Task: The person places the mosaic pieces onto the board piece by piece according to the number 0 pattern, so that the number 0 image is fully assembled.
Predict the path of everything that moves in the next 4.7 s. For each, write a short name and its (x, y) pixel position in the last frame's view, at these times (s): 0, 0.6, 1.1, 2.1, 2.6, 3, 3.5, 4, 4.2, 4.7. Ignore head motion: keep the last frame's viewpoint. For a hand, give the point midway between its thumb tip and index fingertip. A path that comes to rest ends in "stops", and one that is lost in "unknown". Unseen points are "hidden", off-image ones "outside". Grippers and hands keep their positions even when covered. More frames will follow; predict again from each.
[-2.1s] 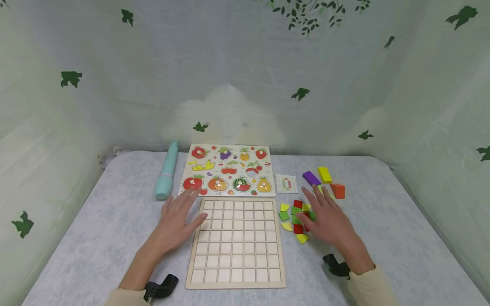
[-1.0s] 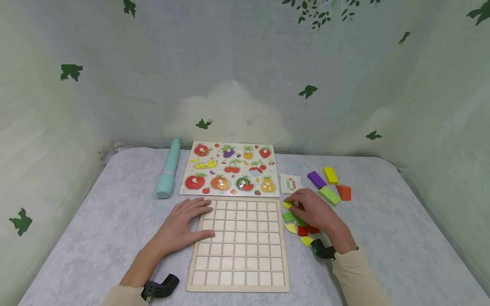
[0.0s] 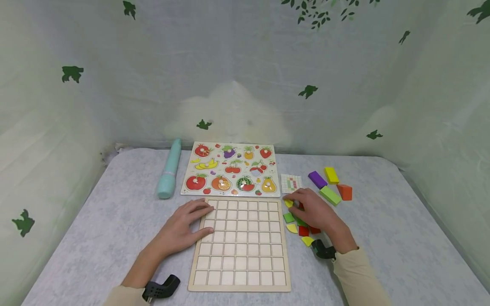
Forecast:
yellow quarter-circle mosaic piece: (289, 203) (289, 203) (286, 201) (238, 209) (234, 212) stops
right hand: (279, 205) (279, 205) (275, 203) (228, 211) (226, 214) (225, 215) (227, 214) (250, 210) (262, 204) (291, 199)

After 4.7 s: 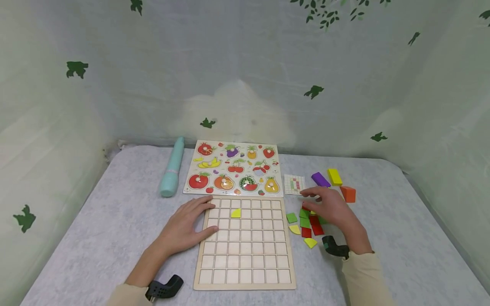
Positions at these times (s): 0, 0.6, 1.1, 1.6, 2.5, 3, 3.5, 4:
red square mosaic piece: (305, 207) (305, 205) (301, 202) (279, 205) (248, 213) stops
right hand: (294, 200) (297, 207) (293, 203) (271, 207) (242, 213) (240, 214) (260, 208) (289, 202)

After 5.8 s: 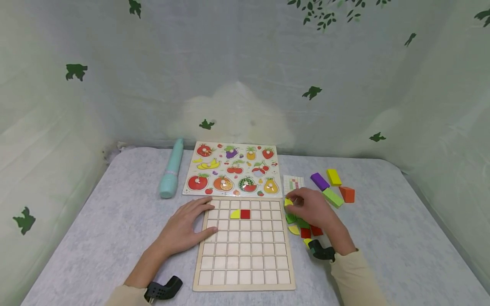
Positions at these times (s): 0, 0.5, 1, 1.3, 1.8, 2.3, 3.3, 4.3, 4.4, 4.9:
yellow quarter-circle mosaic piece: (288, 202) (262, 214) (255, 214) stops
red square mosaic piece: (313, 220) (313, 220) (313, 220) (313, 220) (313, 220) (313, 220) (309, 212) (276, 216) (271, 217) (258, 225)
right hand: (279, 204) (254, 215) (246, 216) (249, 215) (271, 208) (295, 208) (300, 214) (267, 217) (262, 219) (249, 226)

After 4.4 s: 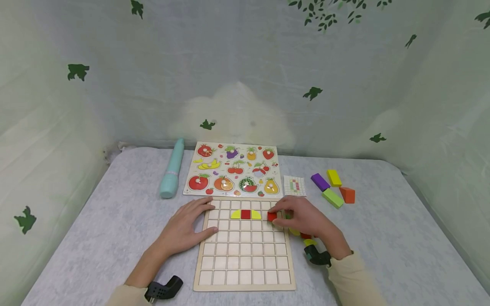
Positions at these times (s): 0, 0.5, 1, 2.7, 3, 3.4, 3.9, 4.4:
red square mosaic piece: (272, 217) (258, 225) stops
red square mosaic piece: (305, 236) hidden hidden (305, 232) (306, 223) (308, 225) (296, 221) (271, 227)
green square mosaic piece: (304, 223) (304, 223) (304, 223) (304, 223) (301, 213) stops
right hand: (263, 219) (250, 227) (250, 228) (296, 227) (297, 224) (298, 225) (288, 223) (263, 230)

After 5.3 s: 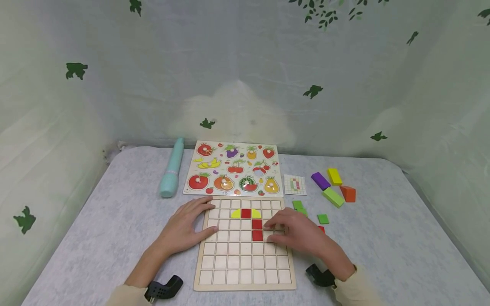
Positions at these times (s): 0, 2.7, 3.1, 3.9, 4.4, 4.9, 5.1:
red square mosaic piece: (322, 229) (270, 236) (258, 247) stops
right hand: (259, 235) (260, 238) (249, 250) (274, 233) (287, 232) stops

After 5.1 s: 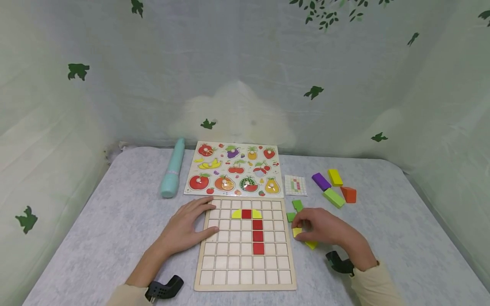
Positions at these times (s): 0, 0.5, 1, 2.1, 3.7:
yellow quarter-circle mosaic piece: (297, 232) (283, 236) (261, 258) stops
right hand: (287, 234) (272, 238) (250, 261) (249, 262) (278, 219)

